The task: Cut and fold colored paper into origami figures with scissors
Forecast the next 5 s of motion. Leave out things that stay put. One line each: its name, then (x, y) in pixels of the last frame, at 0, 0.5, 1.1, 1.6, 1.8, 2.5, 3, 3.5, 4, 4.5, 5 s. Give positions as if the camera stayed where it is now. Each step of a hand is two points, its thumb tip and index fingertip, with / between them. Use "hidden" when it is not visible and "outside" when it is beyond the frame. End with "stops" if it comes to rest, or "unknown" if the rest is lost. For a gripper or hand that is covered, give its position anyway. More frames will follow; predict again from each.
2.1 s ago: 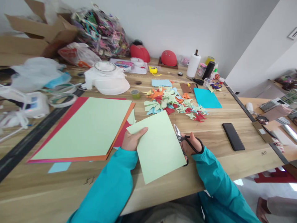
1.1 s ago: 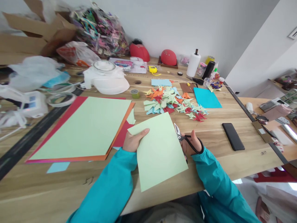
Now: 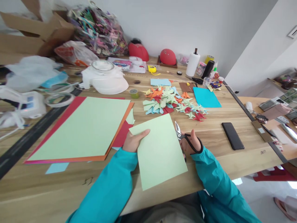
black-handled scissors: (183, 137) (184, 136) (184, 135) (186, 135) (185, 137) (185, 138) (185, 135) (185, 135) (185, 134) (192, 128) (198, 133)
light green paper sheet: (159, 150) (159, 149) (159, 151) (165, 154) (161, 153) (159, 160) (163, 160) (163, 163) (163, 165) (161, 159) (162, 143)
left hand: (152, 129)/(148, 127) (152, 128)/(148, 128) (152, 129)/(149, 128) (156, 132)/(151, 125) (150, 131)/(149, 128) (153, 131)/(149, 130) (155, 131)/(150, 131) (156, 133)/(153, 131) (157, 134)/(154, 132) (154, 130)/(150, 130) (150, 126)/(148, 125)
right hand: (191, 126)/(171, 132) (193, 126)/(171, 128) (193, 125)/(171, 126) (190, 125)/(172, 129) (192, 126)/(172, 130) (192, 127)/(172, 134) (195, 125)/(173, 128) (195, 125)/(175, 125) (193, 124)/(174, 125) (204, 120)/(183, 117) unknown

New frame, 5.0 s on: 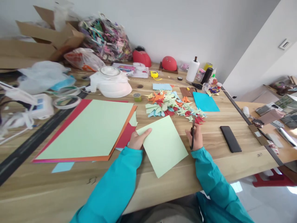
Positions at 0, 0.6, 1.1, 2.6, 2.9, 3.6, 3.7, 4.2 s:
black-handled scissors: (197, 135) (203, 139) (206, 139) stops
light green paper sheet: (163, 145) (162, 142) (165, 146) (232, 170) (195, 148) (171, 135) (172, 134) (166, 126)
light green paper sheet: hidden hidden (175, 128) (122, 136) (119, 140) stops
left hand: (153, 128)/(150, 128) (153, 133)/(151, 129) (153, 131)/(152, 129) (144, 145)/(146, 137) (160, 129)/(164, 129) (158, 131)/(155, 121) (158, 134)/(156, 120) (163, 134)/(163, 132)

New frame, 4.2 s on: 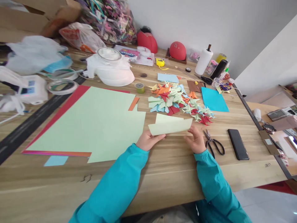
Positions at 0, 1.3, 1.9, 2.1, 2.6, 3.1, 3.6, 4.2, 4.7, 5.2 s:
light green paper sheet: (170, 125) (171, 137) (172, 139) (172, 140) (173, 137) (173, 133) (171, 140) (172, 140) (174, 129) (173, 132)
left hand: (166, 135)/(166, 131) (159, 139)/(157, 145) (158, 142)/(156, 142) (158, 142)/(157, 143) (163, 142)/(155, 132) (155, 135)/(159, 141) (163, 136)/(160, 129) (159, 135)/(162, 129) (162, 137)/(162, 137) (165, 137)/(157, 147)
right hand: (185, 136)/(184, 128) (183, 135)/(186, 142) (185, 137)/(187, 143) (185, 137)/(187, 142) (187, 135)/(188, 139) (188, 136)/(188, 138) (188, 142)/(188, 134) (187, 134)/(185, 132) (188, 135)/(185, 133) (181, 137)/(183, 138)

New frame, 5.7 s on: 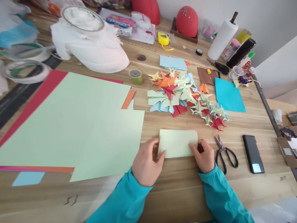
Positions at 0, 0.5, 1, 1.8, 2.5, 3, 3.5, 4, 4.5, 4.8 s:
left hand: (164, 149)/(159, 141) (173, 158)/(180, 147) (172, 158)/(179, 147) (171, 158)/(178, 148) (170, 158)/(177, 148) (170, 158)/(178, 147) (170, 157)/(178, 147) (171, 157)/(178, 147) (172, 157)/(178, 147) (181, 162)/(178, 147)
right hand: (191, 144)/(194, 146) (191, 145)/(194, 146) (192, 147)/(194, 139) (190, 149)/(190, 141) (190, 147)/(190, 139) stops

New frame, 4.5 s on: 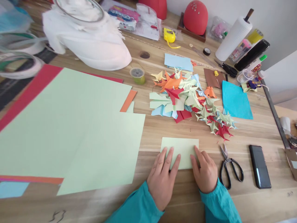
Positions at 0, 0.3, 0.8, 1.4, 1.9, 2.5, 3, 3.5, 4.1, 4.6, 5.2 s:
light green paper sheet: (180, 152) (180, 152) (181, 150) (182, 149) (182, 147) (186, 148) (181, 146) (180, 148) (182, 146) (181, 142) (181, 141)
left hand: (173, 168)/(180, 156) (183, 173)/(180, 156) (179, 161)/(181, 155) (178, 162)/(181, 153) (166, 157)/(173, 152) (181, 156)/(174, 152) (183, 162)/(191, 161) (152, 169)/(165, 161) (179, 169)/(179, 156) (179, 164)/(178, 154) (162, 160)/(164, 154)
right hand: (193, 157)/(194, 147) (192, 156)/(194, 147) (186, 158)/(194, 147) (188, 159)/(194, 144) (197, 157)/(195, 142) (196, 150)/(193, 144) (194, 154)/(193, 144) (194, 154)/(194, 144) (183, 166)/(180, 154) (181, 159)/(179, 151) (196, 160)/(192, 156)

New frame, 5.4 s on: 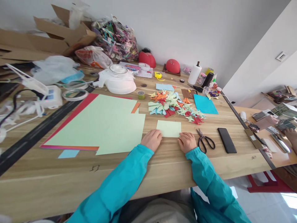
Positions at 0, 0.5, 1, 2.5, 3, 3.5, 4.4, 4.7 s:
light green paper sheet: (169, 129) (168, 126) (165, 128) (174, 124) (164, 129) (164, 127) (167, 124) (166, 134)
left hand: (161, 136)/(160, 138) (166, 134)/(166, 136) (166, 134)/(166, 136) (155, 129)/(158, 128) (167, 136)/(167, 138) (161, 132)/(163, 133) (161, 127)/(159, 122) (165, 131)/(166, 132)
right hand: (179, 139)/(178, 139) (170, 135)/(167, 136) (172, 135)/(170, 136) (181, 129)/(178, 129) (171, 137)/(166, 137) (181, 129)/(179, 130) (176, 129)/(174, 131) (175, 130)/(173, 131)

